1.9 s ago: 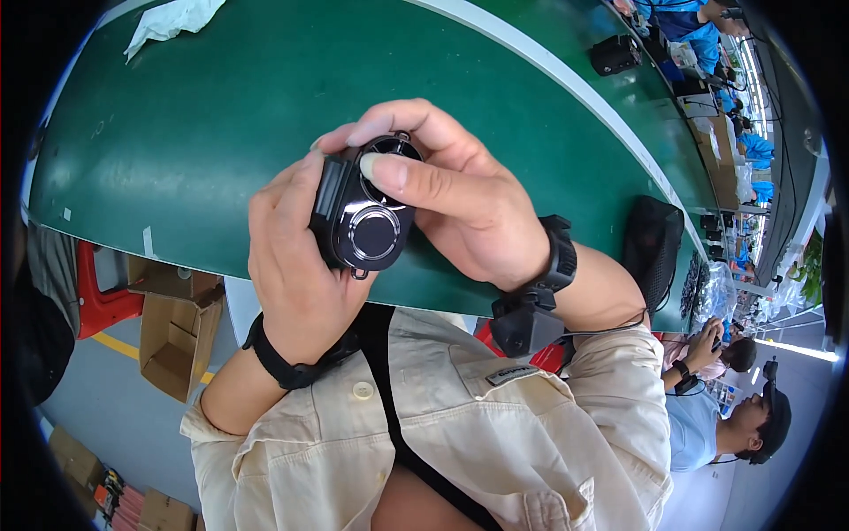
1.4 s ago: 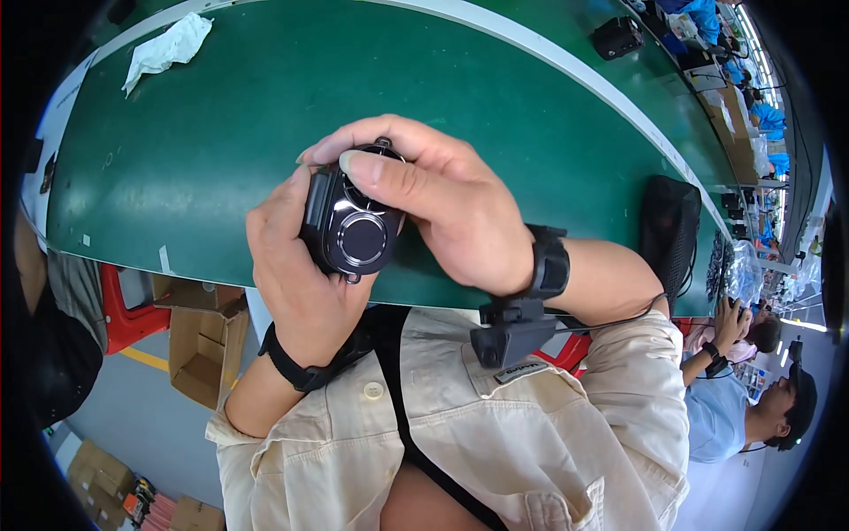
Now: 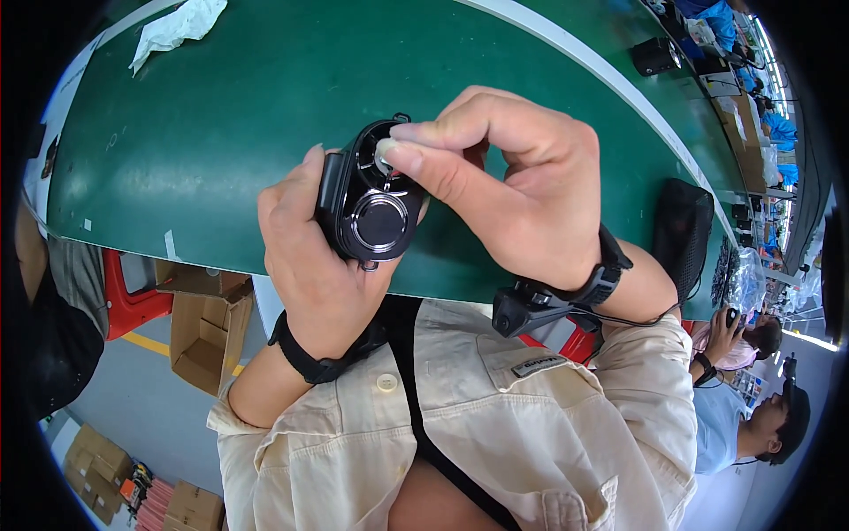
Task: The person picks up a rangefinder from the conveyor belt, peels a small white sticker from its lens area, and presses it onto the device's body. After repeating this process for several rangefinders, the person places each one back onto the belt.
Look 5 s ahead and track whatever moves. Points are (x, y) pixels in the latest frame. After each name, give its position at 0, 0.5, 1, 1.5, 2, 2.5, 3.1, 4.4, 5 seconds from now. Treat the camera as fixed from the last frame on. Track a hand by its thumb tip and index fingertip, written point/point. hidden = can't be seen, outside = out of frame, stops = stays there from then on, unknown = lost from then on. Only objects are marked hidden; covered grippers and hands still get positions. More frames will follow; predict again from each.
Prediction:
black rangefinder: (373, 194) (377, 194) (380, 199) (366, 197) (409, 214) (400, 238) (391, 237) hidden (681, 111)
black rangefinder: hidden hidden hidden hidden hidden hidden outside outside (453, 144)
left hand: (403, 211)/(318, 148) (393, 212)/(322, 145) (395, 211)/(320, 145) (394, 213)/(306, 151) (402, 219)/(319, 155) (395, 227)/(297, 172) (395, 226)/(292, 174) (386, 225)/(311, 153) (431, 263)/(350, 108)
right hand: (408, 156)/(408, 149) (426, 175)/(414, 149) (429, 184)/(425, 151) (406, 182)/(388, 134) (369, 148)/(330, 126) (354, 169)/(301, 154) (366, 164)/(307, 168) outside/(638, 1) (499, 180)/(445, 84)

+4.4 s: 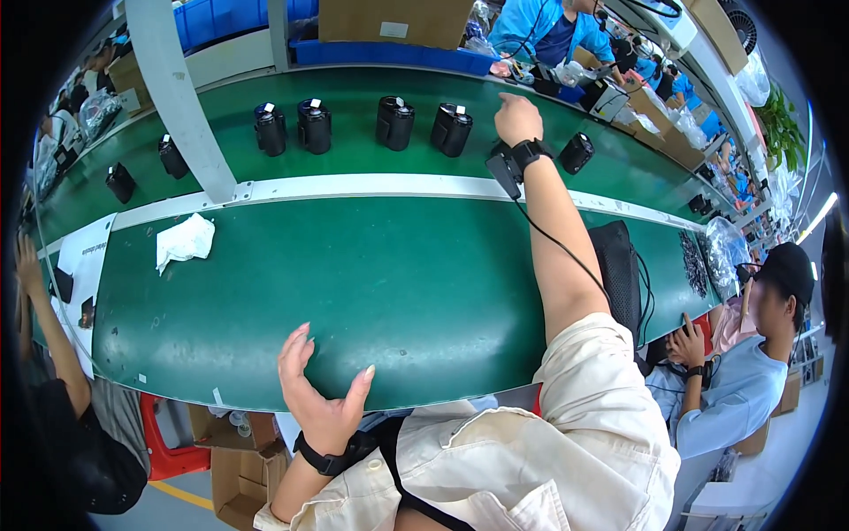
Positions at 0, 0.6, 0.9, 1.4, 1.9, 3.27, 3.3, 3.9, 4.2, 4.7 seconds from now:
black rangefinder: (451, 130) (381, 307) (334, 355) (351, 360) (357, 362) (344, 363) (342, 363) (328, 379) stops
left hand: (360, 369)/(300, 334) (389, 384)/(313, 304) (371, 364)/(292, 312) (367, 359)/(301, 323) (369, 361)/(307, 323) (360, 362)/(309, 331) (360, 362)/(309, 332) (366, 369)/(294, 339) (364, 372)/(291, 345) (357, 372)/(278, 355)
right hand: (485, 101)/(496, 98) (404, 321)/(351, 280) (359, 369)/(335, 326) (341, 343)/(345, 339) (341, 340)/(340, 332) (366, 346)/(343, 325) (366, 347)/(342, 326) (346, 354)/(314, 321) (319, 354)/(290, 343) (313, 346)/(282, 353)

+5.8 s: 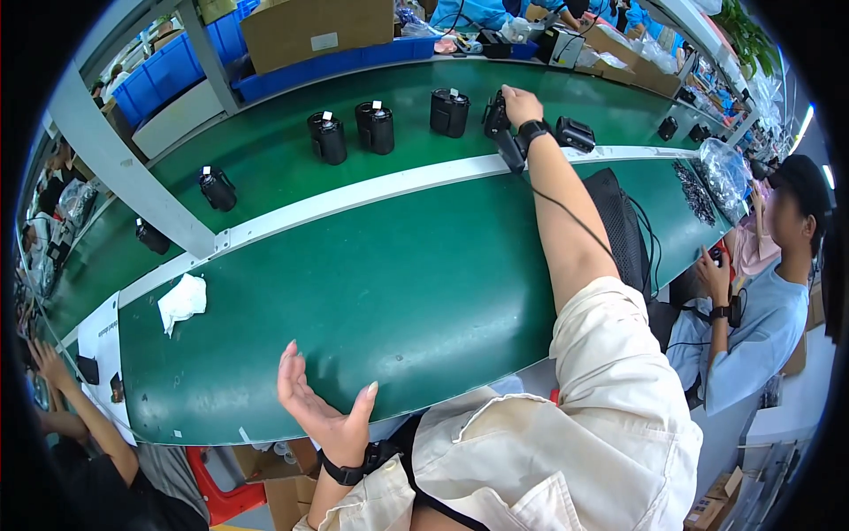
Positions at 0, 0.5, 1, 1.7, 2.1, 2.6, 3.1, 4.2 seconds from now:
black rangefinder: (497, 117) (482, 136) (440, 192) stops
black rangefinder: (450, 113) (448, 114) (337, 371) (377, 372) (383, 370) (384, 370) (387, 372) (381, 384)
left hand: (372, 385)/(287, 358) (364, 387)/(287, 356) (380, 402)/(301, 344) (389, 407)/(306, 355) (393, 406)/(315, 352) (391, 404)/(316, 356) (393, 405)/(322, 356) (391, 412)/(323, 362)
right hand: (496, 81)/(502, 84) (443, 137)/(438, 101) (353, 393)/(294, 372) (331, 379)/(319, 374) (329, 373)/(318, 367) (346, 372)/(319, 368) (362, 371)/(325, 368) (375, 374)/(335, 372)

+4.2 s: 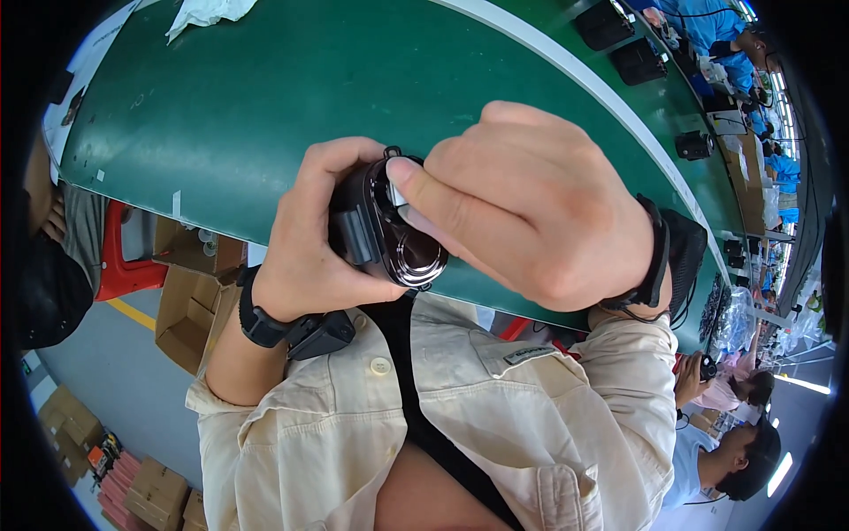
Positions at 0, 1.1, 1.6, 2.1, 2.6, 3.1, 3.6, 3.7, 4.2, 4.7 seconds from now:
black rangefinder: (389, 223) (368, 235) (370, 244) (366, 244) (370, 252) (345, 219) (653, 60) (657, 60) (646, 74) (646, 74)
black rangefinder: (604, 24) (604, 24) (604, 24) (604, 24) (604, 24) (604, 24) (604, 24) (604, 24) (685, 94) hidden
left hand: (405, 273)/(379, 153) (404, 283)/(363, 165) (402, 292)/(368, 167) (406, 285)/(369, 163) (412, 288)/(375, 171) (404, 268)/(351, 142) (397, 272)/(337, 116) (391, 268)/(334, 117) (378, 247)/(332, 122) (375, 212)/(306, 111)
right hand: (448, 218)/(413, 180) (354, 199)/(293, 152) (373, 223)/(297, 149) (356, 206)/(298, 150) (359, 216)/(302, 148) (372, 186)/(321, 121) (613, 20)/(613, 21) (623, 19)/(630, 22) (636, 73)/(660, 83) (634, 29)/(651, 31)

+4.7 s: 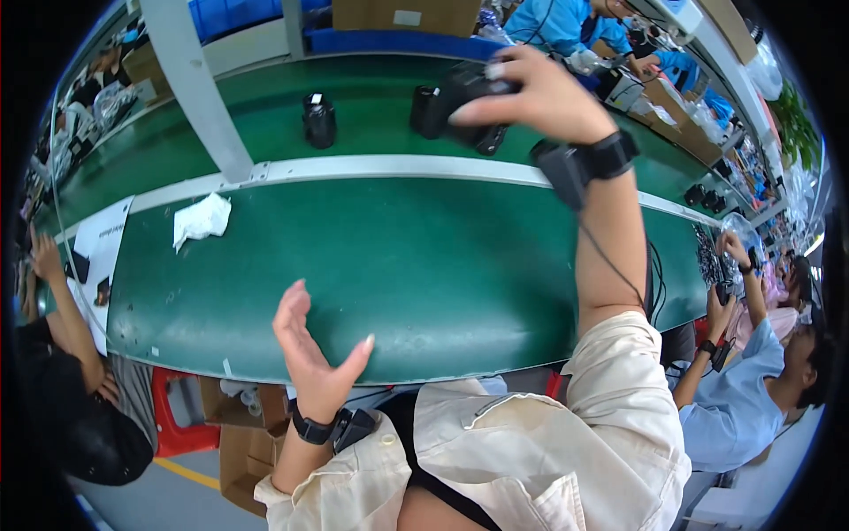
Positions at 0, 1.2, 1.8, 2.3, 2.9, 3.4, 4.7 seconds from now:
black rangefinder: (475, 97) (248, 277) stops
black rangefinder: hidden (369, 344) (375, 335) (363, 311) (351, 316) (355, 333) (358, 125)
left hand: (370, 341)/(300, 287) (396, 392)/(328, 273) (408, 351)/(358, 282) (383, 328)/(325, 278) (383, 336)/(322, 288) (389, 348)/(322, 298) (369, 342)/(320, 287)
right hand: (472, 121)/(495, 101) (401, 346)/(343, 311) (380, 310)/(373, 294) (357, 280)/(359, 276) (343, 286)/(326, 279) (346, 309)/(314, 306) (354, 92)/(357, 80)

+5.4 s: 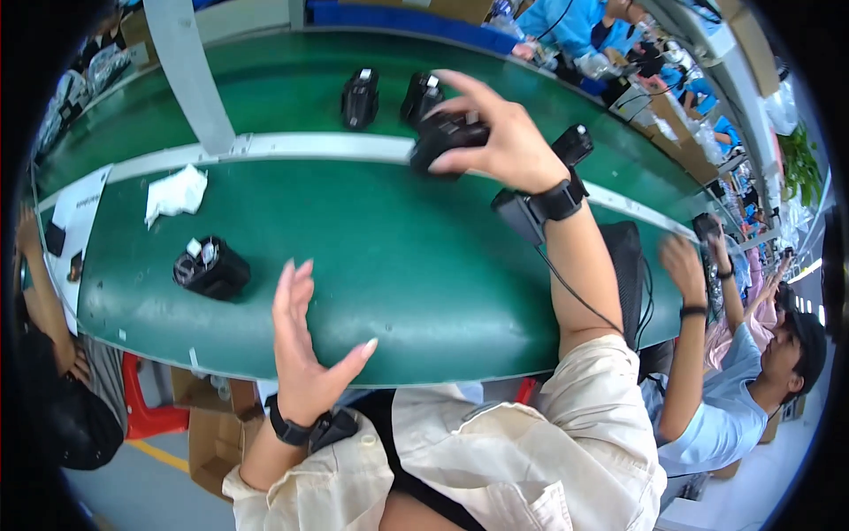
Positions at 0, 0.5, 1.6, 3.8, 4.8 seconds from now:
black rangefinder: (447, 141) (335, 335) (336, 326) (324, 319) (321, 320)
left hand: (363, 342)/(291, 265) (378, 361)/(299, 260) (375, 333)/(300, 270) (358, 322)/(291, 276) (365, 329)/(292, 277)
right hand: (443, 168)/(444, 80) (372, 314)/(336, 292) (358, 294)/(357, 292) (360, 297)/(334, 278) (320, 306)/(296, 292)

